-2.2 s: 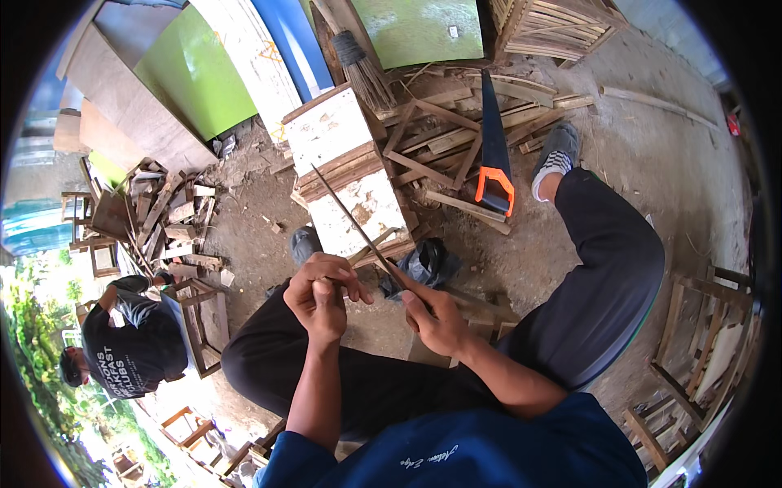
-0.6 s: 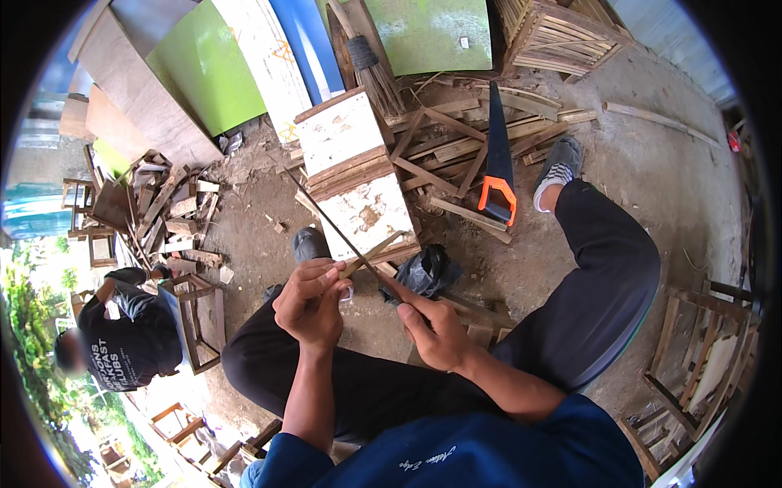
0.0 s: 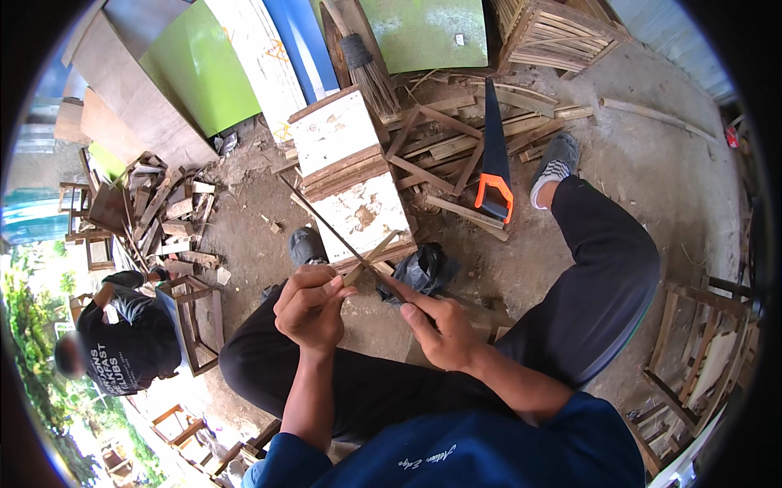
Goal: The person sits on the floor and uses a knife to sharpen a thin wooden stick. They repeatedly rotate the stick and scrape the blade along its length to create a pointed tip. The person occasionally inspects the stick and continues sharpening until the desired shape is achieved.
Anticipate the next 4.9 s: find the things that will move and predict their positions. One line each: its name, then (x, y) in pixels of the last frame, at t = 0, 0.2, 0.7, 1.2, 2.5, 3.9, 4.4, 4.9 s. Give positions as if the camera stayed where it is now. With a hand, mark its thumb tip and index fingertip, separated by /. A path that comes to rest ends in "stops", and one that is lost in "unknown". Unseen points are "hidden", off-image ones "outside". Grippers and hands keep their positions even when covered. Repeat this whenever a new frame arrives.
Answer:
long machete-style knife with wooden handle: (358, 256) (367, 269) (351, 260) (367, 256) (372, 252) (390, 228) (393, 226) (401, 218)
thin wooden stick: (364, 264) (368, 263) (369, 258) (364, 261) (355, 259) (373, 247) (366, 242) (338, 233)
left hand: (360, 283)/(339, 284) (365, 284)/(345, 285) (362, 279)/(345, 275) (354, 277)/(339, 275) (331, 276)/(321, 278) (400, 299)/(368, 282) (390, 293)/(358, 280) (310, 264)/(294, 262)
right hand: (403, 308)/(387, 275) (406, 310)/(389, 279) (406, 305)/(389, 269) (403, 296)/(391, 266) (410, 282)/(397, 258) (441, 237)/(410, 214) (452, 238)/(418, 221) (443, 224)/(430, 215)

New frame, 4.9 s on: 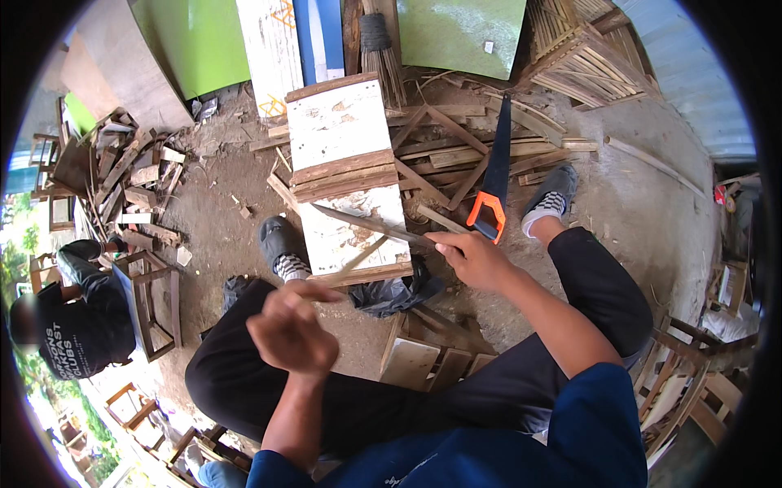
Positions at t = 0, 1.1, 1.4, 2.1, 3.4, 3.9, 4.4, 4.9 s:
long machete-style knife with wooden handle: (397, 234) (579, 164) (593, 159) (599, 167) (375, 277) (394, 257) (376, 262) (375, 264)
thin wooden stick: (346, 268) (443, 213) (456, 205) (464, 201) (359, 263) (356, 265) (370, 272) (374, 272)
left hand: (310, 303)/(289, 298) (296, 219)/(306, 196) (316, 205)/(327, 186) (339, 210)/(352, 183) (339, 279)/(335, 274) (334, 276)/(326, 274) (366, 287)/(353, 286) (389, 311)/(363, 297)
right hand: (442, 248)/(428, 235) (563, 209)/(549, 193) (566, 208)/(560, 191) (572, 198)/(565, 185) (414, 321)/(401, 286) (426, 303)/(415, 275) (432, 299)/(414, 275) (424, 283)/(408, 260)

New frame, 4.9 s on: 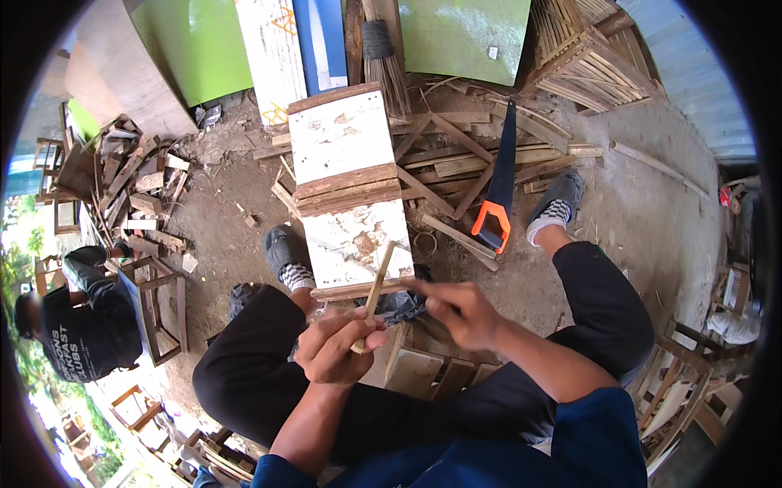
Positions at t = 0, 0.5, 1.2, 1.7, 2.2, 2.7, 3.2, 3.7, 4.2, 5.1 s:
long machete-style knife with wooden handle: (379, 278) (368, 277) (374, 267) (361, 294) (371, 273) (387, 253) (388, 268) (386, 266) (504, 175) (684, 227)
thin wooden stick: (376, 290) (373, 289) (364, 293) (367, 287) (380, 294) (371, 293) (371, 307) (374, 313) (339, 249) (551, 241)
left hand: (391, 329)/(366, 315) (389, 350)/(361, 327) (364, 345)/(339, 323) (367, 343)/(340, 315) (398, 349)/(372, 329) (382, 346)/(354, 322) (385, 357)/(353, 329) (391, 362)/(365, 341) (212, 299)/(244, 277) (367, 233)/(411, 203)
right hand: (428, 297)/(412, 274) (425, 296)/(409, 274) (424, 309)/(398, 279) (426, 306)/(400, 282) (428, 297)/(405, 280) (437, 277)/(416, 257) (440, 287)/(416, 267) (435, 285)/(412, 265) (526, 221)/(523, 190) (656, 254)/(635, 235)

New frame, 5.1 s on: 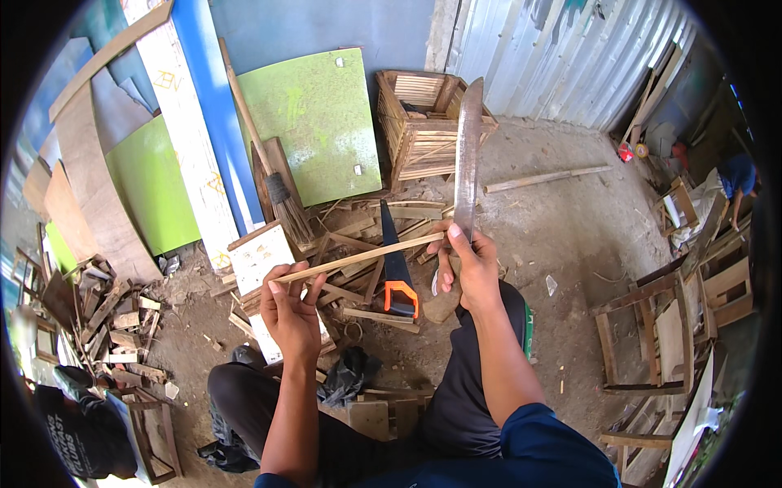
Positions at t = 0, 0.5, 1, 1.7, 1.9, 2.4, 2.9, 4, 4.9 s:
long machete-style knife with wooden handle: (466, 198) (469, 198) (446, 226) (412, 219) (427, 236) (378, 265) (344, 298) (302, 333) (305, 334)
thin wooden stick: (360, 257) (362, 254) (337, 260) (366, 285) (355, 262) (310, 299) (280, 331) (296, 317) (303, 311)
left hand: (267, 284)/(286, 267) (277, 281)/(286, 259) (308, 269)/(306, 254) (355, 294)/(358, 282) (313, 315)/(314, 287) (283, 326)/(281, 309) (265, 349)/(266, 341) (229, 330)/(278, 357) (249, 326)/(293, 362)
right hand: (449, 228)/(435, 229) (446, 230)/(438, 227) (419, 245)/(416, 254) (390, 236)/(390, 242) (400, 232)/(400, 237) (353, 269)/(355, 275) (358, 314)/(346, 320) (335, 354)/(322, 341) (340, 351)/(328, 341)

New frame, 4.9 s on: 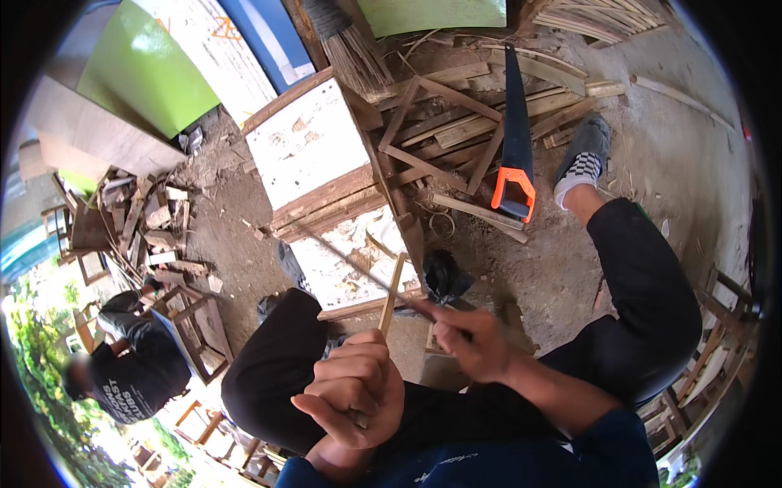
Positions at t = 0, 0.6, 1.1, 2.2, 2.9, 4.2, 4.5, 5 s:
long machete-style knife with wooden handle: (381, 287) (357, 305) (340, 312) (370, 294) (379, 289) (393, 266) (394, 252) (438, 205)
thin wooden stick: (387, 311) (376, 307) (368, 313) (361, 316) (367, 313) (371, 316) (363, 319) (338, 312)
left hand: (284, 399)/(368, 416) (249, 385)/(335, 411) (234, 378)/(321, 404) (229, 367)/(307, 401) (238, 370)/(319, 403) (242, 374)/(324, 409) (231, 353)/(312, 388) (183, 331)/(232, 374)
right hand: (436, 330)/(417, 300) (426, 328)/(403, 302) (417, 353)/(390, 326) (417, 336)/(397, 308) (420, 319)/(399, 290) (434, 304)/(416, 287) (440, 275)/(422, 257) (459, 255)/(444, 240)

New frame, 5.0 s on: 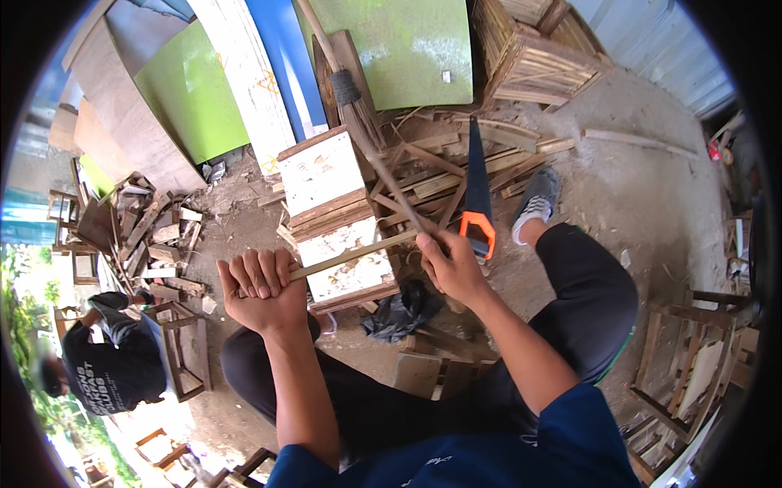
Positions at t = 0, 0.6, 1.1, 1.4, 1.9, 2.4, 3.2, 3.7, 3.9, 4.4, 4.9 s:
long machete-style knife with wooden handle: (407, 207) (555, 152) (570, 162) (564, 164) (507, 171) (460, 180) (585, 179) (581, 177) (543, 191) (516, 168) (505, 273)
thin wooden stick: (336, 260) (396, 229) (410, 211) (406, 213) (376, 270) (406, 297) (477, 216) (462, 207) (409, 182) (398, 223) (482, 281)
left hand: (218, 255)/(245, 297) (263, 226)/(314, 216) (317, 222)/(327, 214) (311, 223)/(321, 216) (322, 216)/(328, 209) (426, 251)/(420, 245) (398, 257)/(406, 248) (368, 240)/(379, 217) (356, 223)/(354, 185) (395, 225)/(417, 218) (476, 280)/(492, 289)
right hand: (420, 237)/(412, 237) (513, 215)/(514, 209) (531, 198)/(528, 198) (528, 195)/(523, 204) (493, 208)/(493, 226) (436, 224)/(434, 223) (566, 162)/(561, 178) (559, 165)/(554, 178) (518, 186)/(516, 195) (499, 185)/(479, 183) (539, 312)/(553, 297)

